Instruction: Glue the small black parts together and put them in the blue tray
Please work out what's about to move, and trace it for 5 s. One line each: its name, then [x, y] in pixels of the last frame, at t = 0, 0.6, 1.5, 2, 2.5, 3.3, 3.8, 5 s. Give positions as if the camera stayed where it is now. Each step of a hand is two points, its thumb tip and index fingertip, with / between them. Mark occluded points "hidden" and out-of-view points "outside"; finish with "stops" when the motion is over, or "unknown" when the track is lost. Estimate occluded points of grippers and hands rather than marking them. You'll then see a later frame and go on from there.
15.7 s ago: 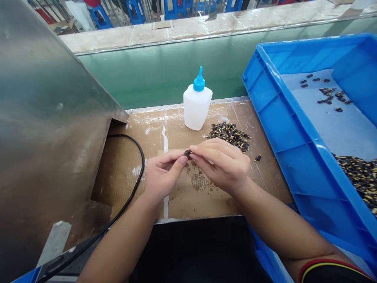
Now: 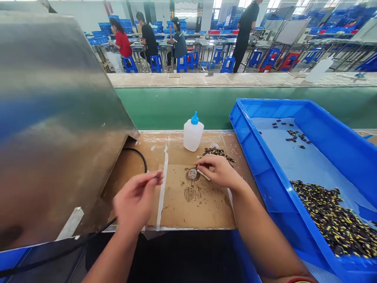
small black plastic part: hidden [169, 156] hidden hidden hidden hidden [178, 160] [180, 159]
left hand: [162, 170]/[161, 169] [168, 154]/[166, 152] [174, 166]/[179, 164] [176, 167]/[180, 167] [178, 168]/[180, 169] [178, 167]/[179, 170] [179, 160]/[177, 162] [180, 161]/[179, 161]
right hand: [200, 168]/[195, 168] [197, 166]/[193, 167] [197, 169]/[190, 170] [197, 169]/[191, 169] [197, 169]/[190, 169] [199, 168]/[194, 169] [199, 167]/[195, 169] [189, 164]/[187, 162]

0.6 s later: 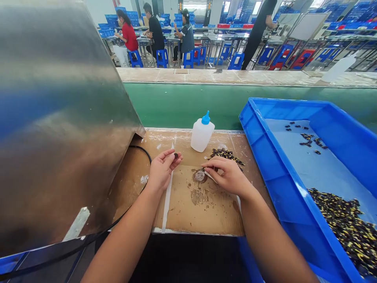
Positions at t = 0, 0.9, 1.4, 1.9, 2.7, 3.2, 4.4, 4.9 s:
small black plastic part: [176, 156] hidden hidden hidden hidden [187, 161] stops
left hand: [176, 154]/[173, 152] [180, 166]/[186, 164] [182, 167]/[187, 168] [185, 168]/[187, 169] [184, 168]/[185, 170] [187, 161]/[185, 162] stops

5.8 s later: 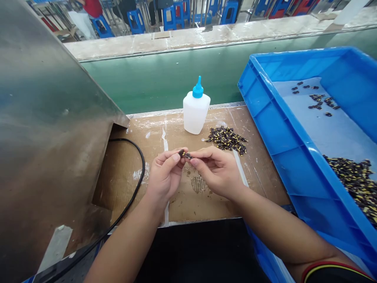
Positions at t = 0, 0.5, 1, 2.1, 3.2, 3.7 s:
right hand: [192, 163]/[190, 158] [191, 163]/[189, 157] [192, 163]/[189, 158] [197, 158]/[190, 158] [190, 170]/[186, 173] [194, 165]/[190, 167]

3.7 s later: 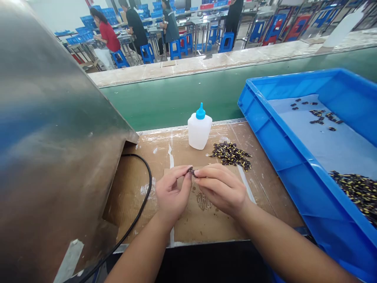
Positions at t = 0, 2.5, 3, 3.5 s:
right hand: [199, 182]/[196, 184] [352, 245]/[360, 250] unknown

